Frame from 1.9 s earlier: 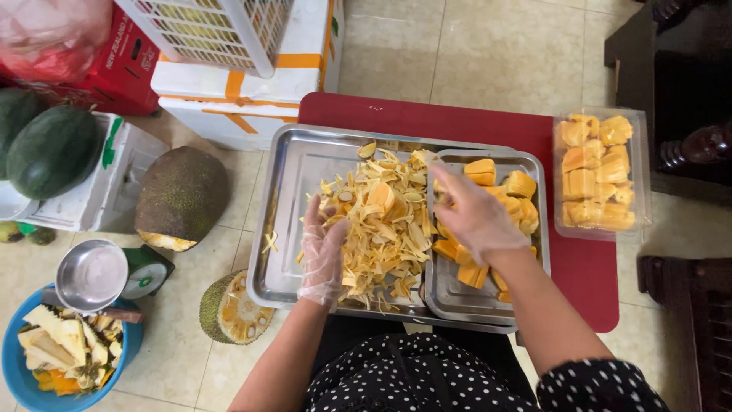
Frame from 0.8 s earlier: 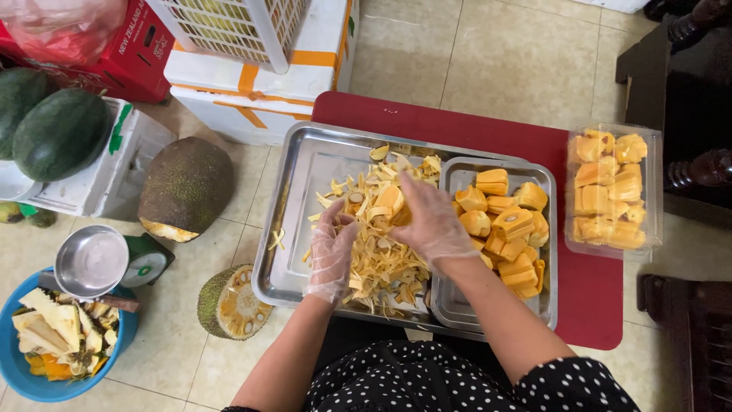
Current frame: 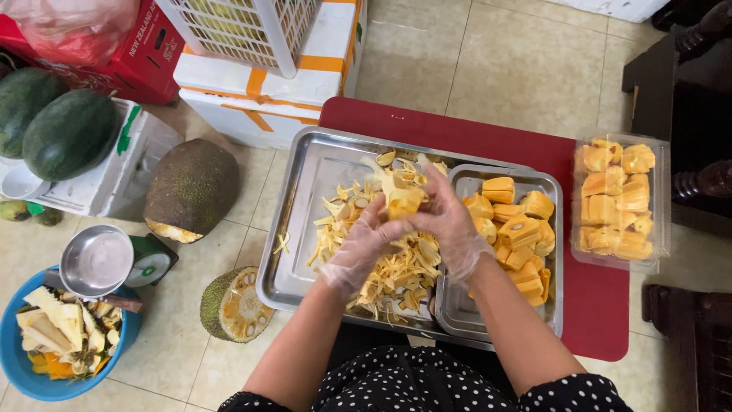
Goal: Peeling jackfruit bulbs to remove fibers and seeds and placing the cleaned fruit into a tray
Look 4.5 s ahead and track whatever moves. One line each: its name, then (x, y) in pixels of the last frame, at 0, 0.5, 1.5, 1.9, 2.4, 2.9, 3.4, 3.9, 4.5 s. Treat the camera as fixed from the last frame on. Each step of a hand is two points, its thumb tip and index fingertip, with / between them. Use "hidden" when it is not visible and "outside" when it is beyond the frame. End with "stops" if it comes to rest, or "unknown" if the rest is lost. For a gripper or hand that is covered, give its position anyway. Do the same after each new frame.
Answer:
yellow jackfruit bulb: (409, 200) (383, 214) (401, 240) (404, 239) (394, 256) (402, 247) (395, 257) (412, 253) (388, 220)
yellow jackfruit bulb: (396, 206) (372, 221) (382, 246) (384, 242) (377, 251) (382, 245) (382, 249) (389, 247) (384, 233)
left hand: (414, 220)/(390, 196) (404, 237)/(379, 202) (399, 272)/(399, 232) (402, 278)/(398, 225) (390, 278)/(393, 243) (397, 282)/(388, 205) (395, 282)/(387, 199) (396, 293)/(389, 195) (396, 255)/(387, 210)
right hand: (402, 219)/(424, 163) (402, 213)/(402, 203) (414, 219)/(414, 219) (414, 212)/(414, 194) (407, 248)/(396, 244) (421, 222)/(413, 202) (408, 263)/(403, 255) (400, 221)/(402, 218) (435, 198)/(427, 190)

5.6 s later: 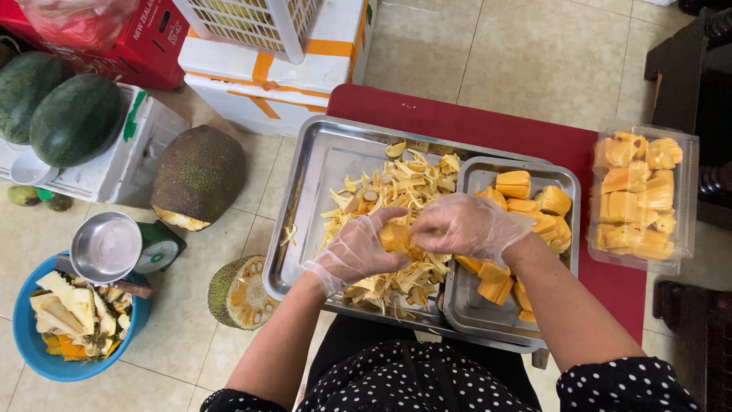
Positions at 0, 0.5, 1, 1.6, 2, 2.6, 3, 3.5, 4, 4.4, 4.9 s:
yellow jackfruit bulb: (406, 243) (409, 247) (412, 244) (413, 243) (415, 244) (416, 239) (386, 206) (384, 208) (383, 216) (354, 209) (374, 206)
yellow jackfruit bulb: (392, 237) (390, 239) (396, 240) (399, 243) (399, 242) (405, 242) (368, 204) (362, 202) (368, 207) (349, 197) (372, 192)
left hand: (402, 261)/(403, 214) (396, 272)/(403, 201) (390, 265)/(408, 190) (398, 263)/(416, 205) (404, 265)/(408, 206) (412, 257)/(426, 207) (392, 227)/(345, 170) (363, 218)/(343, 179) (356, 217)/(354, 187) (332, 201)/(346, 182) (350, 196)/(358, 182)
right hand: (416, 236)/(417, 240) (428, 213)/(422, 200) (415, 226)/(416, 221) (423, 228)/(418, 226) (427, 228)/(421, 222) (429, 218)/(426, 214) (445, 204)/(445, 206) (404, 207)/(412, 216) (404, 216)/(400, 196) (416, 214)/(415, 206) (389, 226)/(407, 177)

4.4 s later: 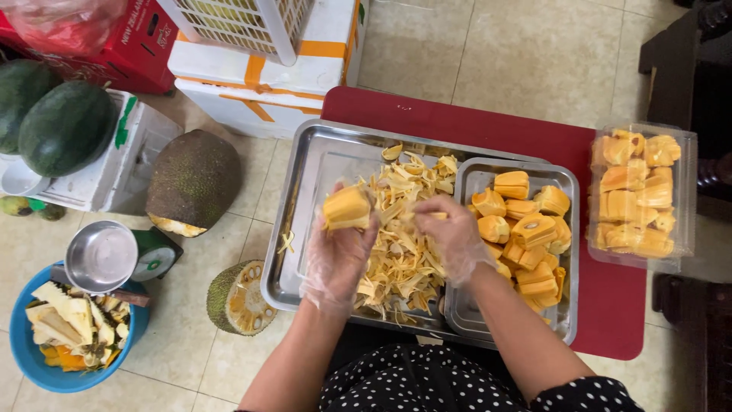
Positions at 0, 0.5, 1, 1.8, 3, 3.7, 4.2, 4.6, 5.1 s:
yellow jackfruit bulb: (349, 215) (369, 212) (379, 219) (372, 211) (419, 233) (433, 234) (436, 233) (404, 214) (410, 211)
yellow jackfruit bulb: (344, 204) (367, 198) (371, 212) (364, 203) (392, 237) (404, 247) (393, 233) (372, 226) (382, 232)
left hand: (327, 208)/(341, 188) (344, 203)/(352, 187) (362, 214)/(359, 200) (351, 207)/(345, 195) (430, 255)/(401, 218) (425, 252)/(405, 226) (422, 252)/(390, 216) (400, 226)/(366, 205) (398, 226)/(373, 210)
right hand: (412, 219)/(412, 210) (385, 231)/(402, 181) (420, 232)/(420, 164) (416, 236)/(417, 186) (415, 255)/(413, 219) (428, 245)/(428, 221) (451, 231)/(433, 207) (433, 230)/(435, 215) (419, 233)/(424, 229)

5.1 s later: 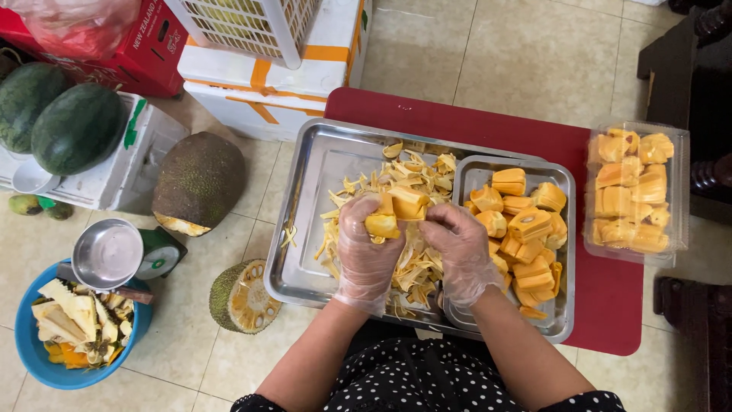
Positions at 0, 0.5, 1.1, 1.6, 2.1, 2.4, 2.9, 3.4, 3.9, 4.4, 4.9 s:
yellow jackfruit bulb: (409, 204) (411, 203) (391, 202) (428, 219) (449, 234) (442, 234) (433, 239) (431, 242) (443, 235) (440, 237) (478, 245)
yellow jackfruit bulb: (382, 223) (376, 211) (366, 214) (391, 231) (397, 229) (387, 219) (401, 229) (398, 227) (398, 225) (400, 221) (418, 229)
left hand: (398, 218)/(374, 202) (408, 217)/(377, 196) (398, 222)/(368, 199) (405, 240)/(392, 204) (411, 257)/(400, 207) (415, 242)/(389, 202) (413, 250)/(403, 206) (411, 251)/(403, 210) (415, 252)/(405, 209) (419, 242)/(400, 205) (435, 251)/(421, 210)
right hand: (418, 226)/(423, 222) (423, 226)/(424, 221) (426, 248)/(423, 233) (427, 234)/(432, 201) (463, 239)/(434, 215) (455, 247)/(434, 216) (436, 258)/(429, 226) (443, 249)/(427, 227) (464, 237)/(432, 218) (452, 253)/(439, 218) (491, 265)/(479, 227)

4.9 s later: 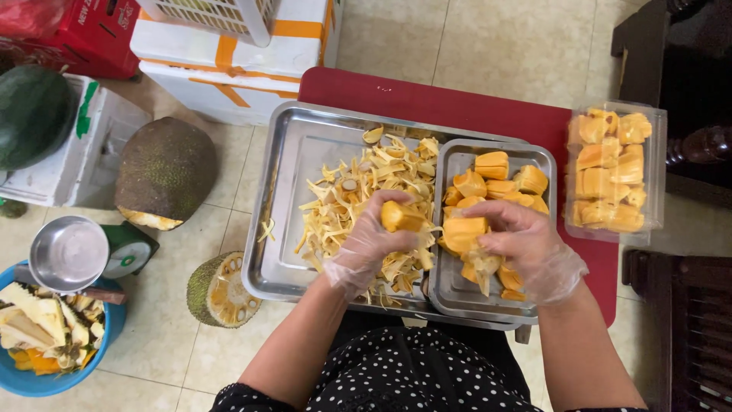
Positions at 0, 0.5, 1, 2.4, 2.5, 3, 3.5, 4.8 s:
yellow jackfruit bulb: (464, 232) (448, 237) (438, 224) (537, 173) (525, 174) (458, 150) stops
yellow jackfruit bulb: (401, 217) (408, 227) (407, 233) (391, 243) (393, 244) (388, 236) (364, 212) (355, 208)
left hand: (420, 241)/(405, 198) (434, 248)/(424, 216) (427, 256)/(430, 216) (395, 214)/(400, 237) (397, 215)/(402, 236) (390, 222)/(400, 220) (350, 189)/(357, 181) (384, 230)/(360, 180)
right hand: (477, 252)/(464, 213) (456, 252)/(448, 217) (441, 235)/(430, 213) (532, 190)/(543, 154) (516, 193)/(522, 155) (534, 177)/(523, 155) (388, 216)/(387, 180) (386, 220)/(389, 190)

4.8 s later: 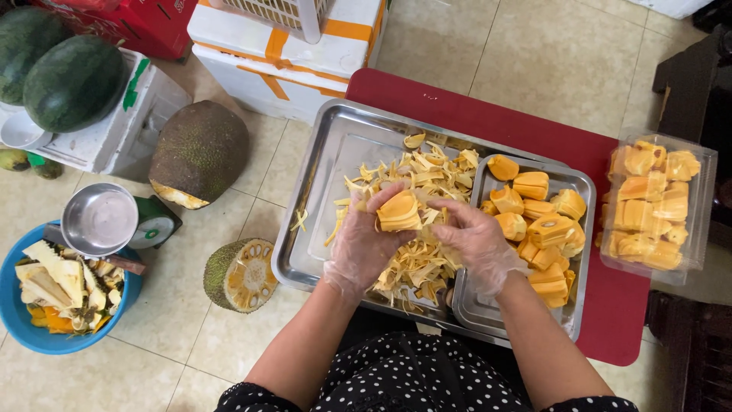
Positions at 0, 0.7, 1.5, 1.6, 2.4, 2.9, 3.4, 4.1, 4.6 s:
yellow jackfruit bulb: (398, 212) (416, 209) (419, 214) (417, 214) (424, 219) (427, 218) (417, 205) (403, 195) (417, 205)
left hand: (425, 237)/(406, 185) (361, 196)/(396, 183) (435, 248)/(411, 184) (436, 246)/(415, 193) (440, 238)/(432, 192) (440, 232)/(429, 198) (439, 226)/(410, 184) (392, 192)/(389, 170) (427, 223)/(403, 177)
right hand: (429, 228)/(434, 198) (431, 219)/(436, 201) (451, 211)/(446, 209) (456, 215)/(455, 211) (443, 228)/(447, 223) (444, 225)/(449, 233) (459, 223)/(458, 217) (435, 210)/(433, 209) (435, 210)/(442, 208)

